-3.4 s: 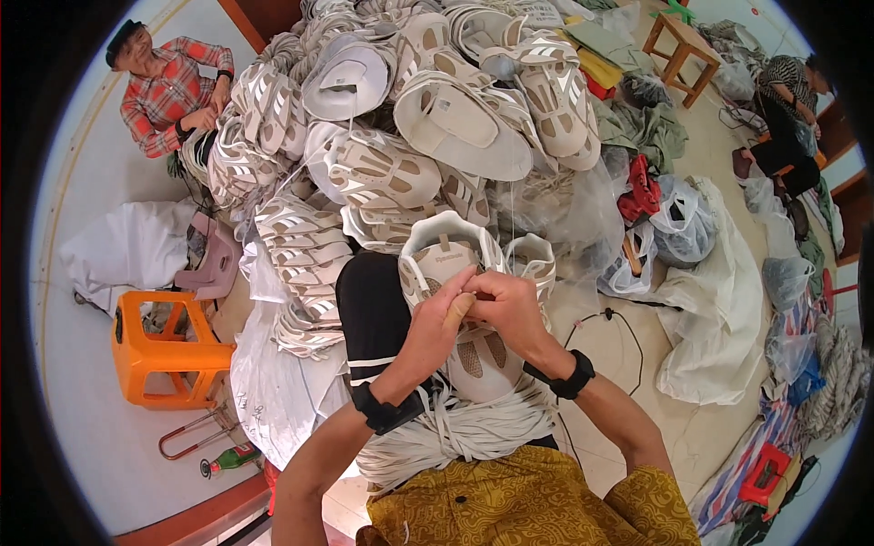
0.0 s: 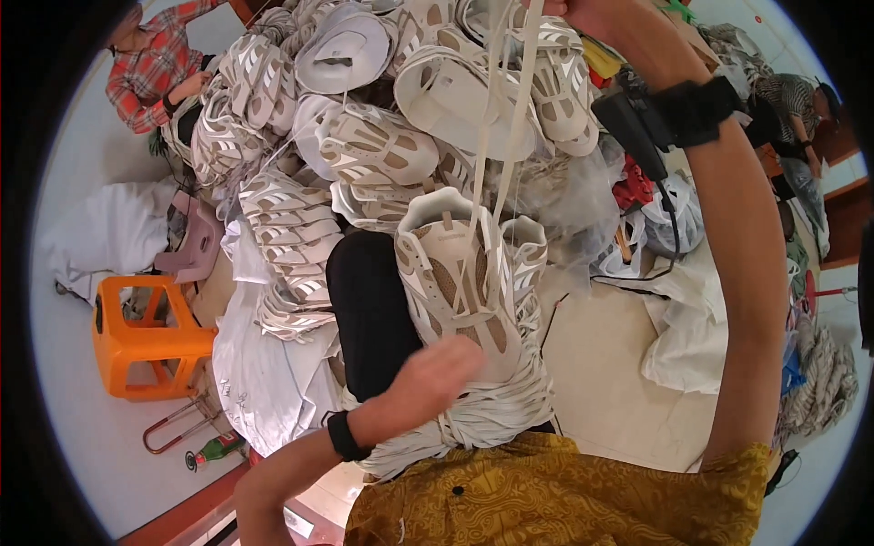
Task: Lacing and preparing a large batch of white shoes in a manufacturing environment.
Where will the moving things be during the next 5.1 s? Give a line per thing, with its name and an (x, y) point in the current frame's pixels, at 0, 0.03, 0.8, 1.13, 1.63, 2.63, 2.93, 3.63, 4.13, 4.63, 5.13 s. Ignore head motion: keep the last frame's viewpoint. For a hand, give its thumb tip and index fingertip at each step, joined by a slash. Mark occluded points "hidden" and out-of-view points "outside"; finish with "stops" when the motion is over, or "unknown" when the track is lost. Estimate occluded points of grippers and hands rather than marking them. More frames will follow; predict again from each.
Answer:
flat cream shoelace: (489, 205) (487, 207) (489, 235) (495, 229) (522, 217) (527, 216) (520, 216) (528, 211) (517, 212) (500, 209) (451, 253)
left hand: (468, 379)/(481, 355) (460, 364)/(472, 341) (452, 334)/(452, 327) (450, 313)/(450, 313) (444, 315)/(450, 296) (456, 305)/(460, 294) (455, 308)/(458, 300) (454, 323)/(464, 302) (490, 383)/(507, 353) (452, 301)/(441, 267) (444, 205)/(455, 229)
right hand: outside outside (501, 62)/(499, 99) (537, 42)/(534, 72) outside/(603, 15) outside/(619, 14) outside/(592, 2) (603, 10)/(602, 15) outside outside (552, 169)/(558, 161)

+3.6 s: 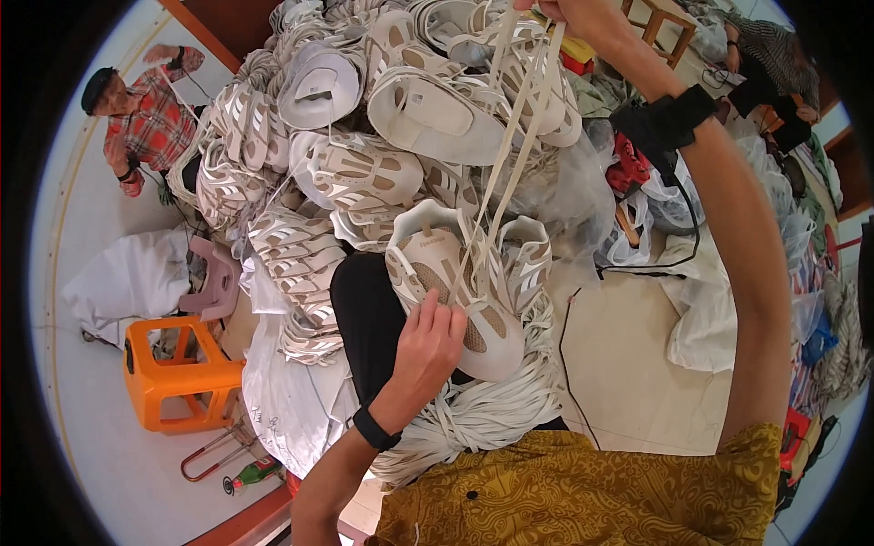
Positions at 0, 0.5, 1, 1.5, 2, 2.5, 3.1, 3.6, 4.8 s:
flat cream shoelace: (492, 212) (488, 213) (456, 215) (433, 263) (447, 267) (446, 267) (422, 274) (408, 261) (453, 293)
left hand: (448, 330)/(454, 308) (492, 385)/(504, 353) (437, 308)/(425, 278) (420, 219)/(436, 240) (430, 219)/(440, 241) (427, 222)/(436, 242) (380, 202)/(394, 219) (378, 193)/(397, 209) unknown
right hand: outside/(527, 0) outside outside (519, 165)/(526, 156) (479, 310)/(478, 304) (480, 287)/(471, 276) (483, 310)/(481, 297) (435, 292)/(432, 266) (845, 224)/(844, 212)

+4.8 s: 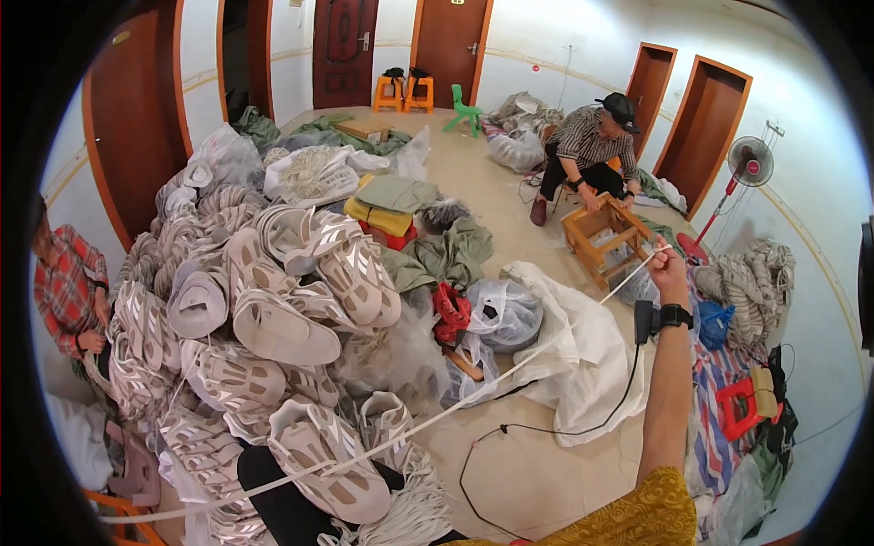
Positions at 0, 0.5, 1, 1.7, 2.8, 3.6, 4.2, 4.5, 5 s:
white and beige shoe upper: (328, 460) (328, 460) (328, 460) (349, 459) (337, 470) (331, 474) stops
flat cream shoelace: (339, 467) (340, 472) (291, 486) (321, 489) (336, 496) (343, 484) (344, 485) (341, 474) (313, 477)
right hand: (662, 243)/(657, 233) (706, 234)/(702, 229) (472, 315)/(464, 320) (328, 485)/(332, 482) (348, 474)/(348, 473) (351, 477)/(353, 477) (351, 475)/(350, 469) (351, 477)/(338, 461) (344, 483)/(326, 461)

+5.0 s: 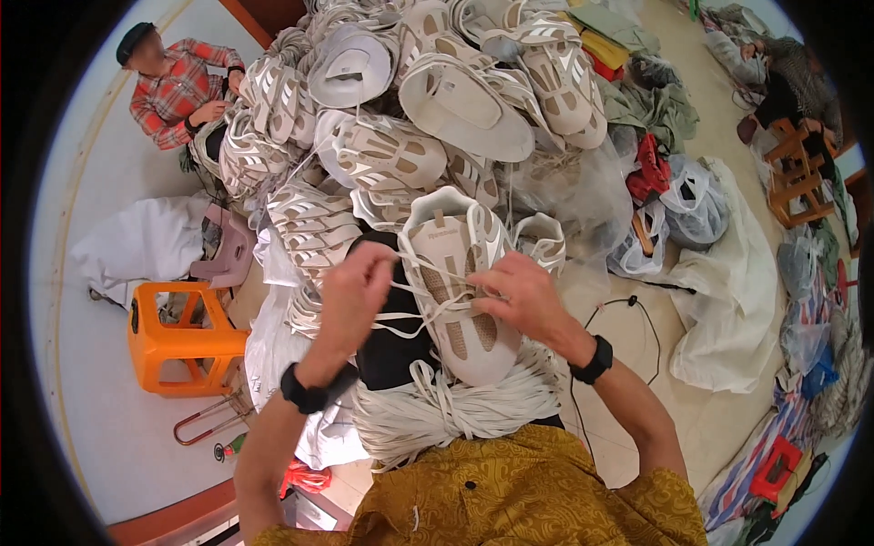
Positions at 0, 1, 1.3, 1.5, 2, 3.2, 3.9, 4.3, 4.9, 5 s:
flat cream shoelace: (444, 289) (460, 287) (459, 294) (460, 283) (470, 279) (474, 282) (475, 281) (479, 280) (466, 279) (461, 282)
left hand: (388, 259)/(392, 253) (334, 283)/(332, 261) (415, 303)/(414, 297) (373, 285)/(370, 283) (442, 320)/(441, 293) (427, 311)/(435, 291) (447, 301)/(449, 290) (428, 280)/(425, 261) (357, 270)/(355, 269) (340, 273)/(337, 271)
right hand: (477, 308)/(469, 273) (587, 203)/(583, 194) (489, 275)/(482, 275) (522, 230)/(511, 228) (560, 210)/(552, 200) (592, 206)/(589, 197) (592, 211)/(589, 203) (602, 203)/(600, 197) (506, 277)/(510, 276) (498, 272)/(502, 270)

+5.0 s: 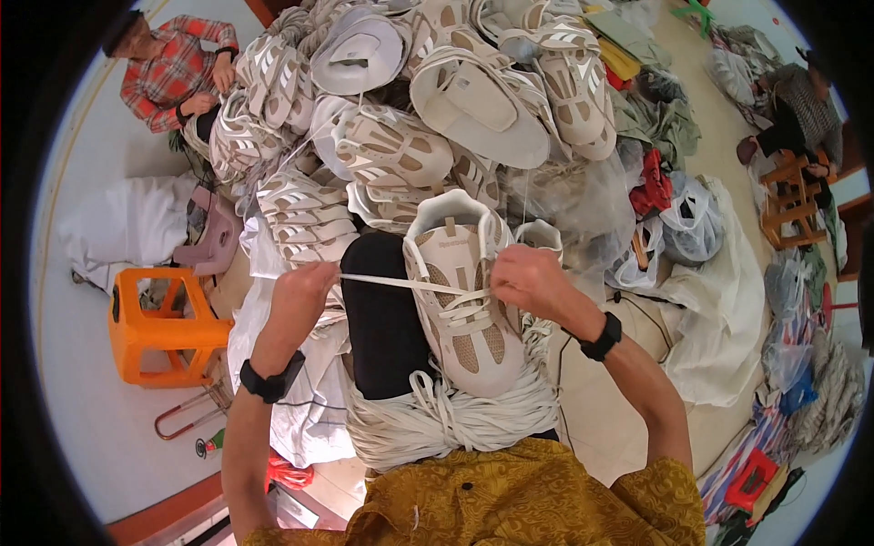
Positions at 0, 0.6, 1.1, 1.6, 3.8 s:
flat cream shoelace: (467, 295) (472, 292) (471, 294) (473, 294) (444, 310)
left hand: (338, 278)/(336, 275) (373, 280)/(372, 275) (333, 287)/(340, 274) (334, 255)/(345, 243) (431, 308)/(430, 298)
right hand: (505, 286)/(509, 285) (503, 304)/(502, 298) (532, 296)/(527, 282) (606, 239)/(594, 227) (468, 311)/(459, 305)

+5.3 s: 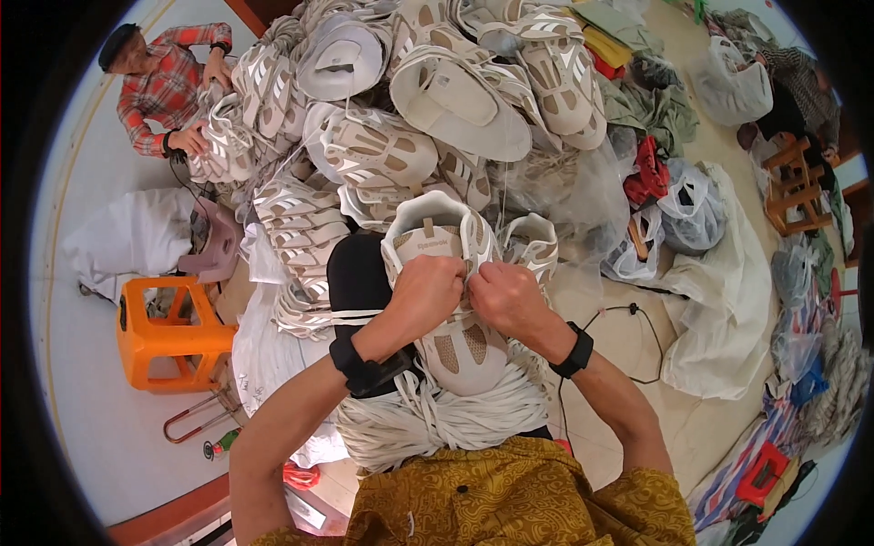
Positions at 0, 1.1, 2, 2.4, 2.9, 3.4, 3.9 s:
flat cream shoelace: (463, 289) (430, 286) (446, 278) stops
left hand: (456, 278)/(459, 276) (202, 271)/(206, 256) (218, 288)/(214, 278) (425, 309)/(428, 299) (420, 307)/(422, 297) (410, 314)/(411, 299) (393, 294)/(388, 283)
right hand: (479, 292)/(483, 290) (609, 160)/(591, 156) (710, 141)/(709, 147) (527, 258)/(521, 249) (472, 283)/(475, 271) (486, 266)/(495, 258) (494, 296)/(490, 287)

